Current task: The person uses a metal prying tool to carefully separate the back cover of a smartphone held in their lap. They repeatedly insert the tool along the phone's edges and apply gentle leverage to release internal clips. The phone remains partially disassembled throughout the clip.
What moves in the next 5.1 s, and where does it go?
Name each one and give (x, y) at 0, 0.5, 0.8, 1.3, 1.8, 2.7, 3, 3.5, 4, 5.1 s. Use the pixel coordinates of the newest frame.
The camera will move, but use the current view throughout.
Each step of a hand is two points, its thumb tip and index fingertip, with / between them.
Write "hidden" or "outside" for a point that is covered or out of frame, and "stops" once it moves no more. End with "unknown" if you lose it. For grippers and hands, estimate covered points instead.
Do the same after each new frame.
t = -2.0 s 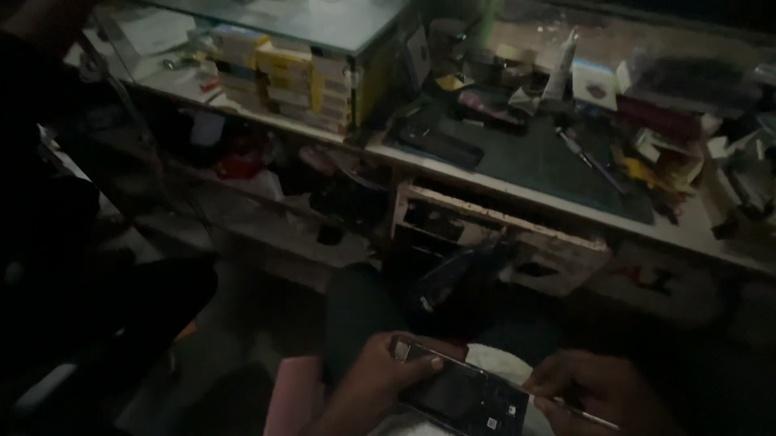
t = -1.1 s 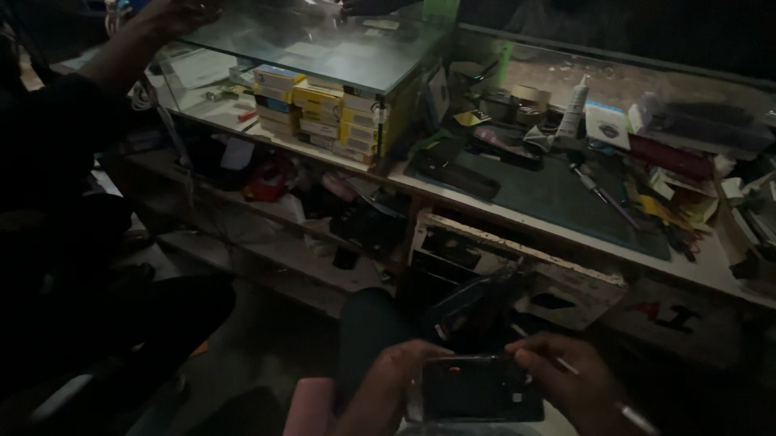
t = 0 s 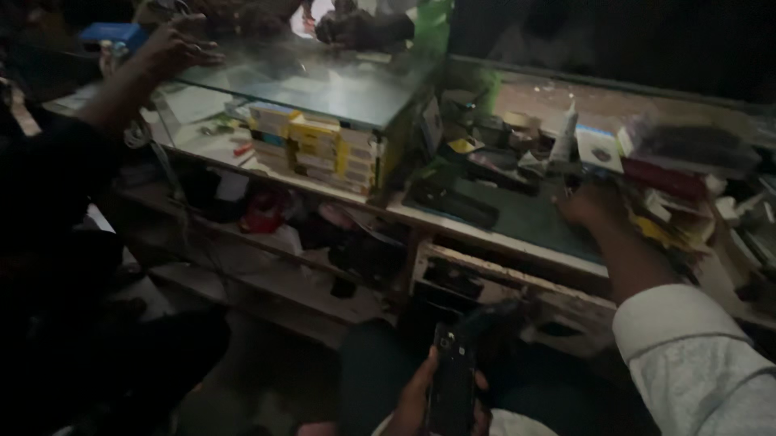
black smartphone body: (452, 379) (435, 371) (429, 374) (428, 371) (424, 363) (420, 364) (409, 363) (411, 363) (408, 359) (423, 363)
dark phone back cover: (457, 205) (457, 205) (457, 205) (456, 197) (546, 202) (474, 341) (424, 351) (414, 350) (409, 349) (422, 356)
left hand: (429, 349)/(465, 352) (403, 331)/(459, 348) (396, 333)/(453, 348) (392, 337)/(445, 344) (391, 332)/(447, 339) (384, 335)/(439, 334) (382, 336)/(424, 323) (378, 334)/(435, 320) (370, 329)/(433, 318) (416, 333)/(433, 329)
right hand: (551, 200)/(577, 189) (493, 143)/(509, 110) (473, 189)/(473, 164) (461, 211)/(469, 162) (559, 216)/(551, 191) (471, 357)/(471, 317) (421, 382)/(426, 329) (420, 394)/(424, 334) (417, 392)/(420, 339) (417, 398)/(424, 346)

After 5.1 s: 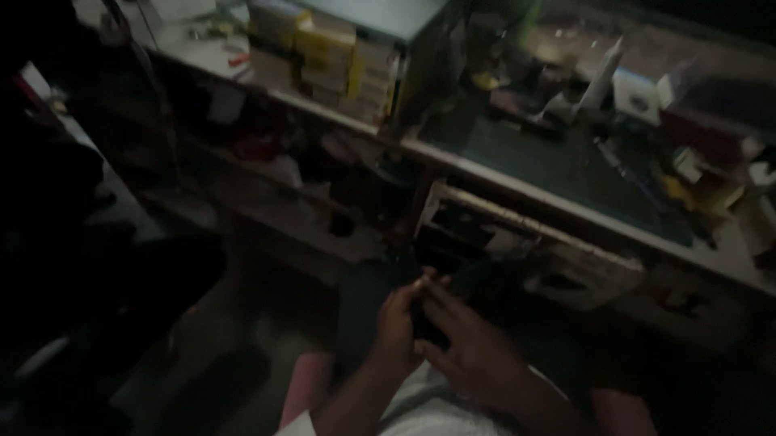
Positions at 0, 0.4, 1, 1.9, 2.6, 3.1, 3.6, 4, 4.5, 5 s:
black smartphone body: (422, 309) (425, 314) (433, 324) (426, 315) (418, 310) (420, 310) (423, 310) (425, 297) (441, 319) (448, 315)
dark phone back cover: (427, 303) (428, 311) (436, 321) (429, 313) (421, 308) (423, 308) (425, 308) (427, 295) (444, 316) (450, 312)
left hand: (416, 279)/(433, 276) (419, 290)/(432, 288) (419, 286)/(436, 287) (413, 288)/(432, 291) (407, 283)/(422, 289) (409, 285)/(429, 286) (419, 292)/(433, 290) (418, 290)/(424, 261) (430, 274)/(426, 274) (432, 279)/(434, 276)
right hand: (416, 343)/(424, 292) (618, 120)/outside (434, 281)/(414, 249) (436, 283)/(423, 265) (567, 219)/(449, 193) (490, 284)/(402, 222) (447, 284)/(446, 297) (440, 316)/(430, 302) (474, 322)/(480, 336) (477, 322)/(472, 320)

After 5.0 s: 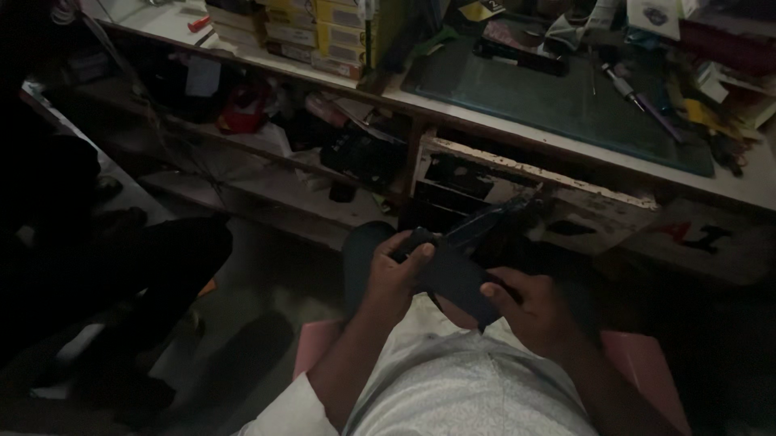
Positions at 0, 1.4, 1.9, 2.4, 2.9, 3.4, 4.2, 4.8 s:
black smartphone body: (451, 282) (555, 105) (535, 110) (533, 101) (533, 101) (542, 91) stops
dark phone back cover: (453, 279) (555, 101) (535, 106) (533, 97) (531, 95) (513, 160) (472, 257) hidden
white glue tube: (603, 12) (603, 12) (603, 12) (603, 12) (603, 12) (603, 12) (624, 9) outside
left hand: (431, 247)/(434, 243) (457, 261)/(472, 272) (468, 297)/(468, 309) unknown
right hand: (483, 287)/(479, 284) (559, 137)/(579, 77) (535, 136)/(530, 102) (536, 132)/(527, 91) (539, 120)/(540, 75) (563, 135)/(507, 153) outside outside

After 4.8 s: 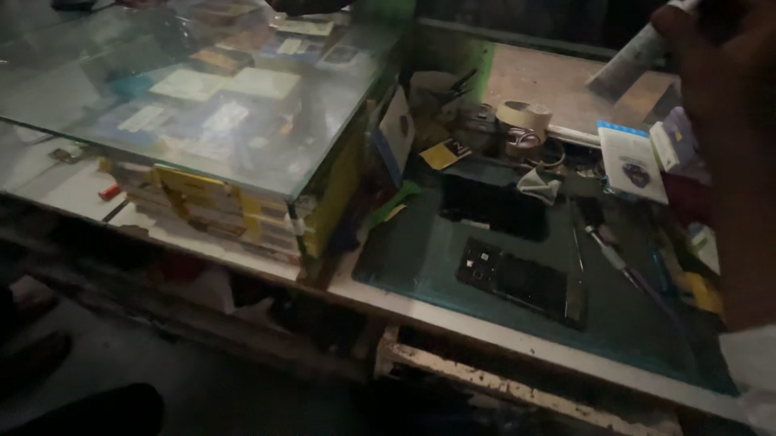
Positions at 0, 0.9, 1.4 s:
white glue tube: (634, 56) outside outside
left hand: (463, 347)/(471, 345) (500, 371)/(509, 374) (517, 405)/(526, 410)
right hand: (658, 33)/(677, 10) (513, 412)/(525, 404) (510, 425)/(518, 433)

